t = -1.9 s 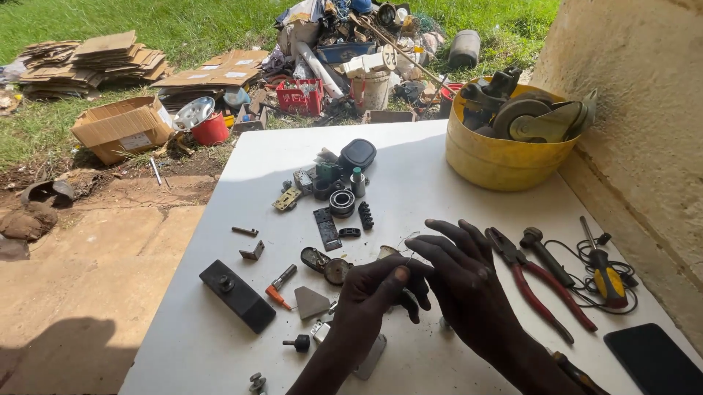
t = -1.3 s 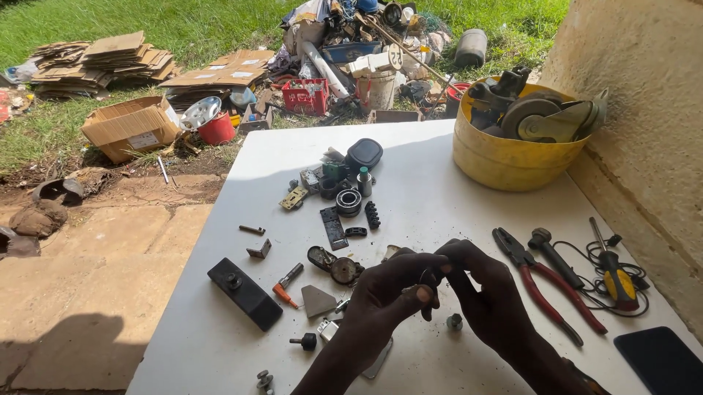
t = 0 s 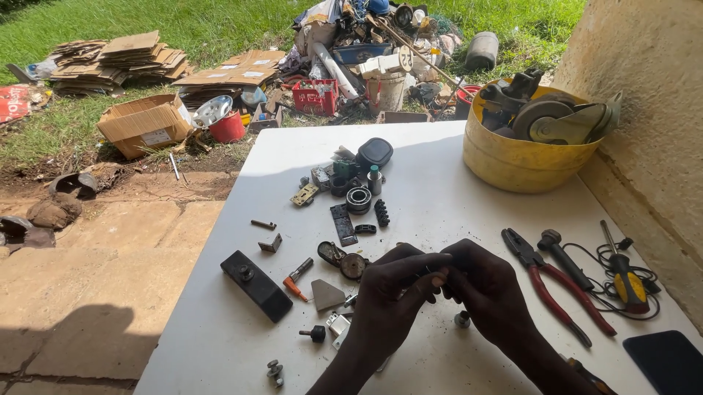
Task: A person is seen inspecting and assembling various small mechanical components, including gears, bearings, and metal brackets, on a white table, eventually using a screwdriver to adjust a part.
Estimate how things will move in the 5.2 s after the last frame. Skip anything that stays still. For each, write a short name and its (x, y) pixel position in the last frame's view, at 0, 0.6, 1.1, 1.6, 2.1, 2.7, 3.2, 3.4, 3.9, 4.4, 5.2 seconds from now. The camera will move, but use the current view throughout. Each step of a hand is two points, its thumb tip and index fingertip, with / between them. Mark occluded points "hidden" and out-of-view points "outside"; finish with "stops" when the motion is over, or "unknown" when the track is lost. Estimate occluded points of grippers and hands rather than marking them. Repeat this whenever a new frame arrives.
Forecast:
thin wire strand: (428, 269) (414, 265) (400, 278) (452, 279) (442, 271) (455, 275) hidden hidden hidden hidden (436, 267)
left hand: (443, 276)/(452, 257) (407, 251)/(421, 246) (391, 238)/(403, 239) (429, 285)/(407, 300) (425, 267)/(411, 273) (449, 299)/(416, 310) (397, 250)/(410, 247) (409, 253)/(448, 272) (408, 255)/(424, 233) (408, 263)/(417, 257) (430, 278)/(417, 300)
right hand: (440, 270)/(438, 272) (431, 280)/(416, 271) (417, 296)/(405, 291) (464, 269)/(462, 256) (452, 263)/(455, 272) (458, 255)/(457, 262) (402, 307)/(408, 313) (410, 294)/(412, 299) (408, 299)/(427, 312) (412, 293)/(414, 298) (443, 263)/(447, 264)

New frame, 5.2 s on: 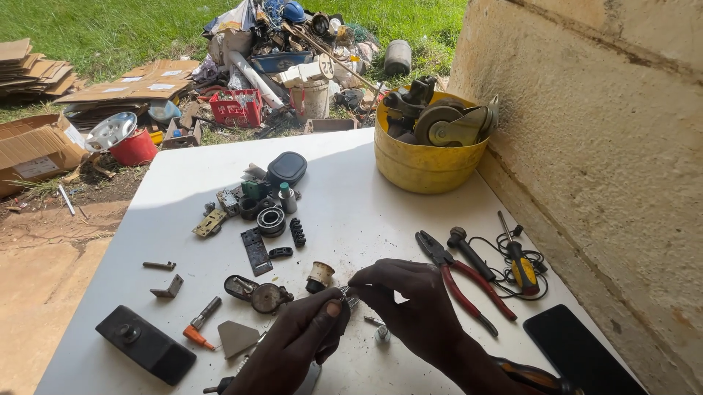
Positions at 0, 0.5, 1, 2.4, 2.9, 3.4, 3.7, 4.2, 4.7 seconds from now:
thin wire strand: (345, 293) hidden hidden (317, 310) (354, 296) (360, 292) (356, 292) (348, 295) (339, 289)
left hand: (341, 305)/(330, 332) (328, 285)/(342, 308) (317, 278)/(335, 303) (292, 274)/(299, 312) (359, 311)/(366, 335) (365, 313)/(366, 287) (352, 310)/(350, 318) (344, 295)/(335, 321) (345, 286)/(348, 317)
right hand: (349, 289)/(353, 290) (340, 300)/(327, 284) (331, 305)/(321, 311) (326, 313)/(324, 325) (351, 285)/(357, 303) (358, 275)/(367, 296) (356, 278)/(360, 293) (355, 289)/(356, 285) (354, 294)/(342, 296)

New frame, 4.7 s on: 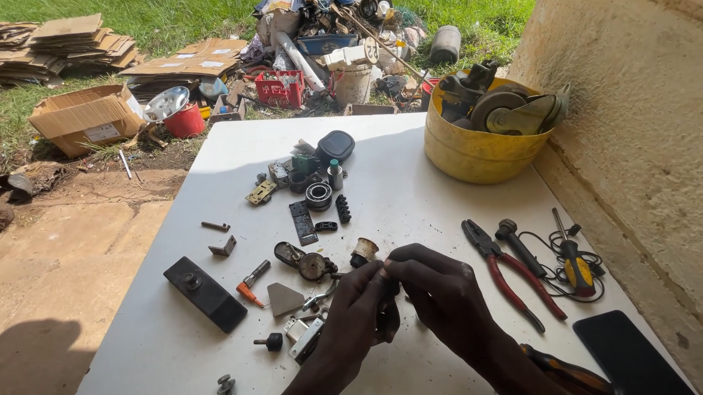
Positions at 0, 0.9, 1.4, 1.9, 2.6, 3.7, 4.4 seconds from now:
bundle of grey wire: (374, 288) (374, 288) (374, 288) (374, 288) (374, 288) (527, 103) (506, 124)
left hand: (390, 264)/(391, 294) (386, 269)/(394, 287) (384, 271)/(382, 290) (393, 269)/(378, 238) (343, 251)/(335, 207) (361, 255)/(365, 223) (400, 295)/(390, 306)
right hand: (401, 271)/(390, 272) (392, 271)/(380, 258) (391, 272)/(386, 272) (393, 265)/(380, 260) (511, 122)/(515, 114) (521, 107)/(517, 87) (503, 149)/(501, 121)

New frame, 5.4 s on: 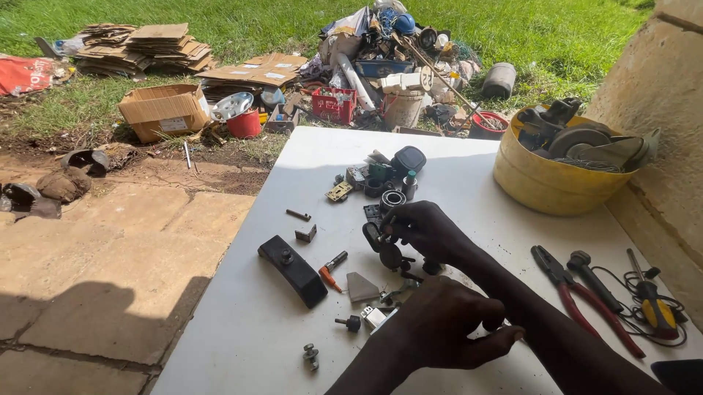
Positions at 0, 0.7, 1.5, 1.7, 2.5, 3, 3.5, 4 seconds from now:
round metal gear mechanism: (391, 256) (407, 252) (390, 254) (395, 251) (421, 250) (421, 248) (424, 243) (414, 251)
black oval cover: (375, 235) (389, 225) (378, 223) (380, 222) (360, 241) (378, 249) hidden hidden
left hand: (514, 333)/(488, 337) (402, 243)/(406, 219) (380, 239)/(385, 219) (382, 231)/(383, 218) (366, 222)/(369, 219) (385, 256)/(383, 240) (397, 236)/(402, 226) (411, 236)/(418, 243)
right hand: (388, 228)/(383, 232) (418, 227)/(413, 242) (437, 227)/(431, 224) (406, 256)/(409, 237) (417, 244)/(410, 254) (425, 241)/(401, 238) (437, 242)/(403, 228) (423, 242)/(401, 227)

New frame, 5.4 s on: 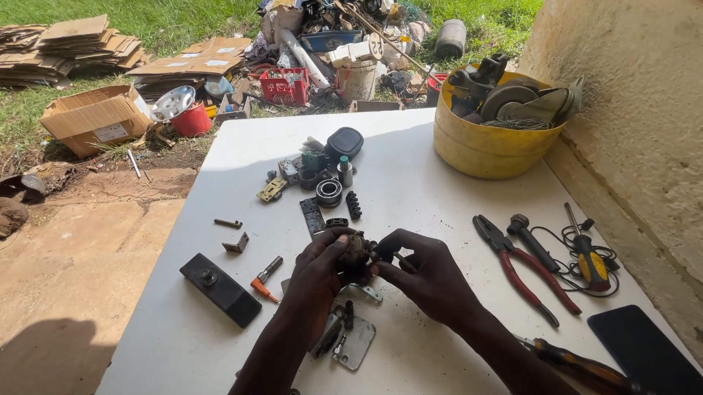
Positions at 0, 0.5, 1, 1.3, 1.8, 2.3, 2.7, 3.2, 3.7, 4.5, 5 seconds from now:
round metal gear mechanism: (353, 251) (349, 252) (364, 260) (360, 256) (363, 257) (365, 261) (369, 260) (397, 237) hidden hidden hidden
left hand: (348, 237)/(361, 238) (349, 245)/(354, 230) (368, 263)/(375, 243) (359, 257)/(367, 237) (367, 265)/(369, 231) (378, 277)/(375, 232) (378, 272)/(376, 246) (389, 265)/(374, 221) (368, 250)/(366, 229) stops
right hand: (370, 268)/(376, 265) (402, 234)/(412, 243) (393, 249)/(394, 258) (416, 224)/(400, 251) (427, 218)/(419, 221) (386, 256)/(384, 251) (414, 228)/(407, 236) (398, 232)/(402, 250) (469, 63)/(474, 81) (450, 70)/(459, 76) (454, 82)/(449, 81)

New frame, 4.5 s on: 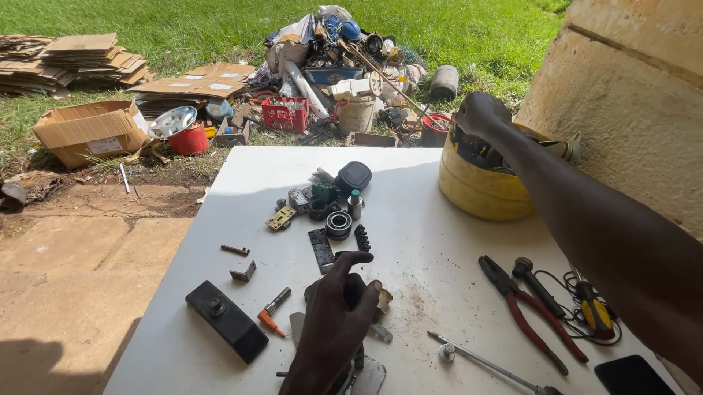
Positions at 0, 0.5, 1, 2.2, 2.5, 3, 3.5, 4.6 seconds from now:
flat silver metal bracket: (378, 331) (378, 331) (378, 331) (378, 331) (378, 331) (378, 331) (373, 317) (464, 289)
beige and black spool-shaped knob: (381, 302) (381, 302) (381, 302) (381, 302) (381, 302) (375, 306) (390, 302) (394, 283)
left hand: (377, 284)/(376, 266) (378, 286)/(379, 269) (378, 289)/(384, 284) (365, 279)/(365, 285) (317, 264)/(312, 259) (352, 308)/(358, 298) (362, 319)/(366, 315) (341, 295)/(342, 268)
right hand: (455, 117)/(463, 124) (459, 129)/(454, 127) (464, 138)/(449, 141) (465, 120)/(462, 116) (404, 184)/(391, 173) (386, 333)/(362, 286) (395, 311)/(388, 294) (439, 274)/(438, 273)

